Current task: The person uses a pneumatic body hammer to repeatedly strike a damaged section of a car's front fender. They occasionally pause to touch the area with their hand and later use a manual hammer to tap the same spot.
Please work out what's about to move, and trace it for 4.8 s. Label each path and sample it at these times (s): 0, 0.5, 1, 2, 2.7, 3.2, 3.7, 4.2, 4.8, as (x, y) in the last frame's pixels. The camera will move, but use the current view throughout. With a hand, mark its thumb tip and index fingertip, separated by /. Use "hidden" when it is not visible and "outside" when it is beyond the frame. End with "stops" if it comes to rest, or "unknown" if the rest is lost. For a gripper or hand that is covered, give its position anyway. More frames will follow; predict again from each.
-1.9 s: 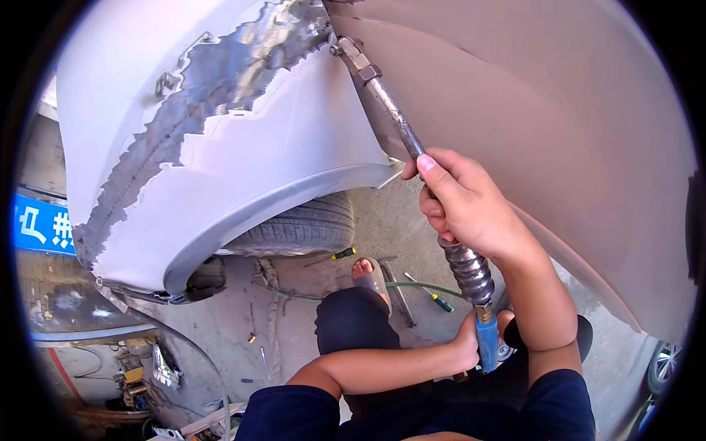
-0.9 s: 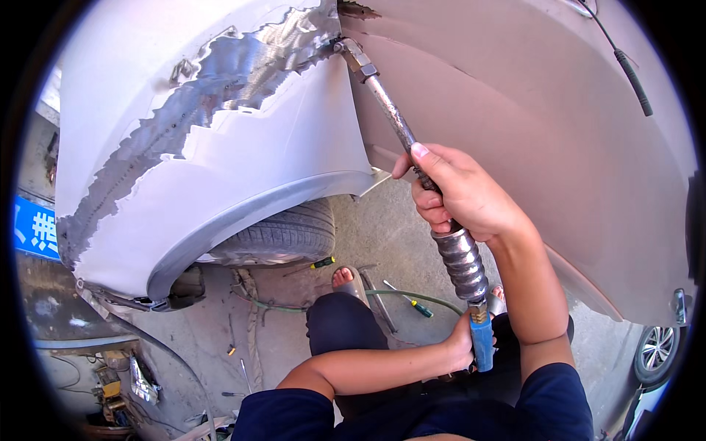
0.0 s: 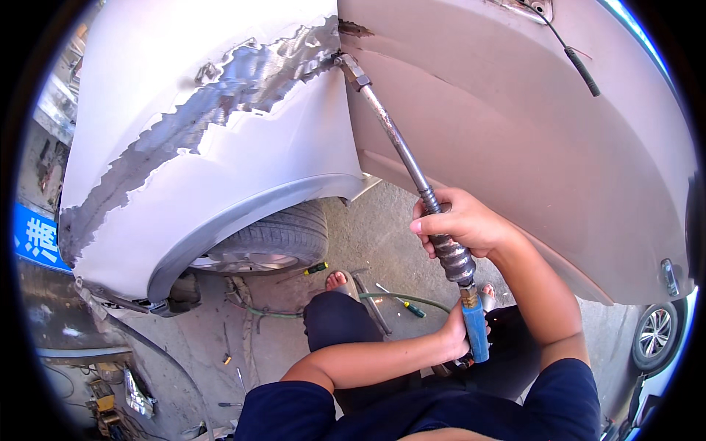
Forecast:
slide hammer dent puller with blue handle: (430, 201) (426, 208) (425, 214) (432, 198) (435, 200) (437, 201) (430, 203) (423, 204) (413, 245)
left hand: (470, 293)/(480, 309) (474, 299)/(480, 316) (457, 294)/(479, 315) (462, 282)/(483, 298) (475, 289)/(488, 299) (479, 291)/(489, 302) (472, 288)/(489, 300) (462, 287)/(478, 303) (443, 309)/(451, 314)
right hand: (414, 225)/(420, 223) (404, 210)/(415, 213) (424, 245)/(430, 242) (417, 214)/(425, 213) (420, 214)/(430, 214) (421, 214)/(430, 214) (403, 195)/(412, 202) (403, 150)/(406, 182) (420, 266)/(414, 253)

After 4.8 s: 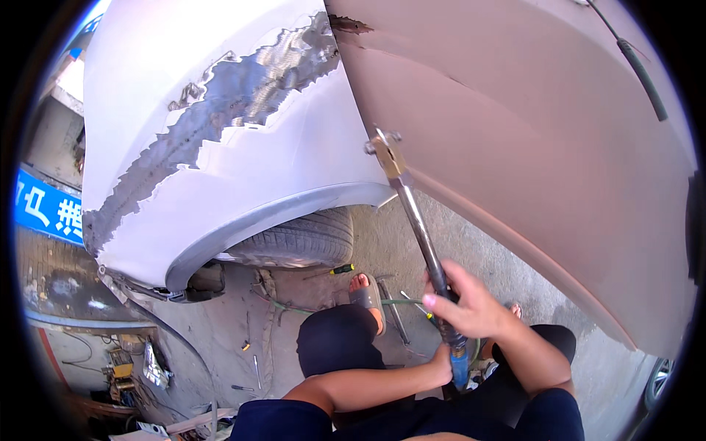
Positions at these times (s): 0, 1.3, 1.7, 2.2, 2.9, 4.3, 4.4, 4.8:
slide hammer dent puller with blue handle: (432, 265) (447, 287) (451, 287) (497, 264) (449, 204) (454, 202) (456, 202) (471, 207)
left hand: (458, 333)/(466, 338) (466, 337)/(475, 344) (473, 336)/(476, 342) (484, 339)/(497, 345) (474, 312)/(495, 329) (484, 313)/(504, 328) (487, 313)/(504, 325) (506, 317)/(514, 327)
right hand: (425, 298)/(425, 280) (451, 336)/(439, 301) (455, 346)/(450, 296) (484, 343)/(491, 277) (434, 248)/(436, 177) (437, 243)/(438, 175) (439, 242)/(439, 176) (448, 241)/(444, 179)

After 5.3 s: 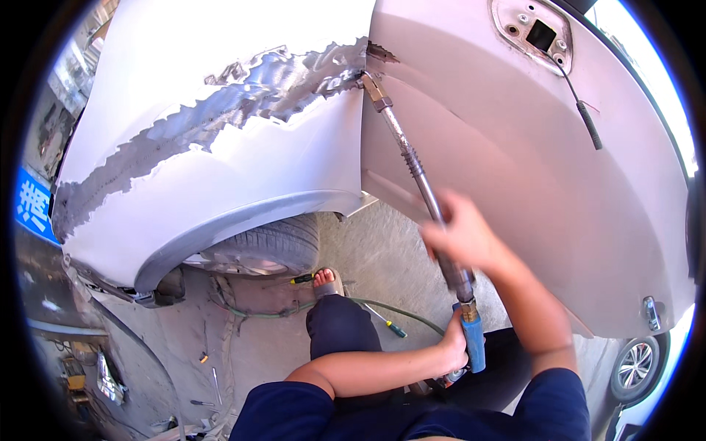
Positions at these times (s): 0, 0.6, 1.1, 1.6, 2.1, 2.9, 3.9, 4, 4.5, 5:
slide hammer dent puller with blue handle: (437, 218) (431, 221) (435, 241) (421, 212) (425, 210) (428, 210) (420, 216) (420, 213) (407, 253) (405, 220)
left hand: (462, 307)/(482, 317) (449, 313)/(473, 325) (449, 331)/(467, 343) (452, 307)/(473, 312) (456, 304)/(474, 312) (457, 305)/(474, 312) (447, 300)/(468, 310) (443, 305)/(464, 316) (443, 335)/(459, 340) (440, 314)/(457, 324)
right hand: (413, 212)/(416, 186) (416, 158)/(427, 200) (430, 224)/(428, 238) (414, 175)/(408, 196) (416, 169)/(411, 193) (414, 171)/(409, 192) (415, 234)/(422, 237) (409, 222)/(418, 222) (410, 223)/(413, 257) (405, 180)/(406, 213)

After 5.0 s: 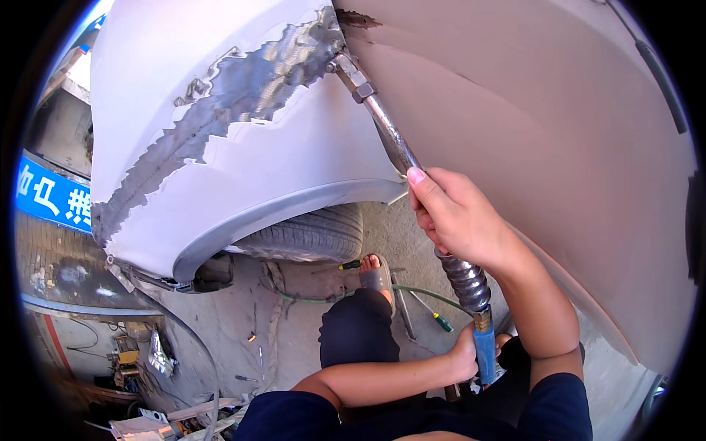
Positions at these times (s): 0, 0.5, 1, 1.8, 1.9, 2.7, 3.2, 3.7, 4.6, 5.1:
slide hammer dent puller with blue handle: (437, 214) (442, 206) (446, 204) (452, 203) (447, 206) (454, 207) (453, 231) (445, 204) (464, 195) (467, 196)
left hand: (479, 319)/(496, 332) (482, 318)/(496, 330) (482, 319)/(495, 331) (477, 309)/(496, 331) (477, 308)/(495, 331) (479, 310)/(506, 320) (484, 327)/(504, 336) (489, 307)/(509, 306) (496, 310)/(514, 319) (495, 308)/(516, 320)
right hand: (415, 172)/(423, 212) (413, 154)/(422, 197) (414, 154)/(423, 197) (404, 213)/(418, 212) (399, 189)/(411, 191) (418, 154)/(431, 195) (433, 208)/(438, 226) (419, 177)/(421, 192) (430, 171)/(432, 186) (415, 205)/(424, 201)

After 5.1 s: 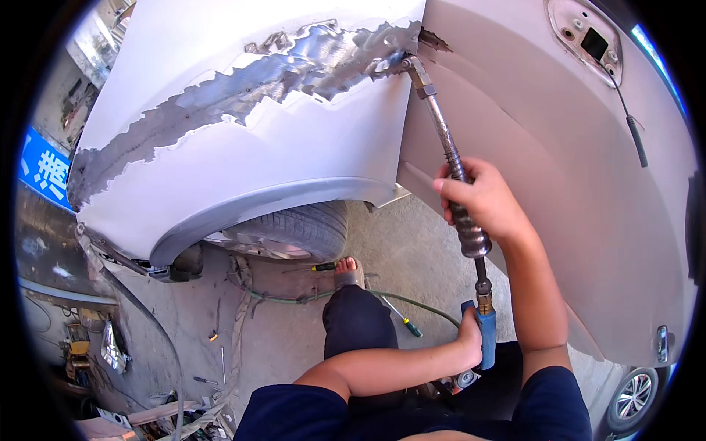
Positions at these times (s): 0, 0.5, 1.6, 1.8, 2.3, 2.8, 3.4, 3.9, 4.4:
slide hammer dent puller with blue handle: (466, 205) (463, 221) (406, 330) (419, 337) (424, 331) stops
left hand: (473, 309)/(494, 319) (463, 308)/(483, 324) (393, 307)/(395, 302) (386, 245)/(383, 237) (404, 113)/(396, 48) (402, 108)/(395, 46) (394, 103)/(399, 43) (384, 107)/(396, 48) (382, 110)/(399, 55)
right hand: (443, 203)/(447, 201) (455, 156)/(453, 191) (407, 331)/(409, 339) (406, 330)/(412, 339) (410, 325)/(415, 334) (411, 326)/(417, 337) stops

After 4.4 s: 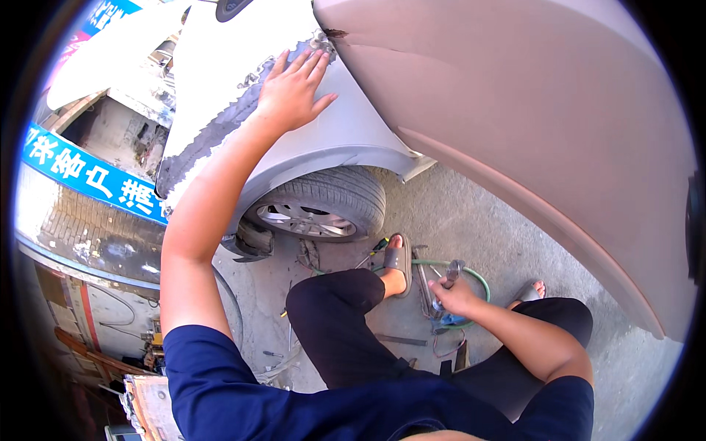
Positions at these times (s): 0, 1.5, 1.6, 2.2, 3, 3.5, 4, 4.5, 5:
slide hammer dent puller with blue handle: (447, 291) (467, 312) (468, 313) (490, 297) (427, 163) (444, 160) (442, 159) (440, 159) (432, 162)
left hand: (329, 91)/(325, 53) (463, 314)/(464, 318) (461, 315)/(463, 318) (456, 322)/(458, 325) (484, 273)/(490, 286) (497, 266)/(506, 280) (496, 267)/(506, 279) (493, 269)/(507, 282) (490, 263)/(494, 286)
right hand: (430, 283)/(441, 297) (442, 312)/(447, 317) (444, 314)/(449, 318) (474, 292)/(479, 300) (365, 131)/(380, 168) (383, 115)/(401, 146) (384, 115)/(401, 145) (383, 116)/(400, 146) (373, 157)/(385, 160)

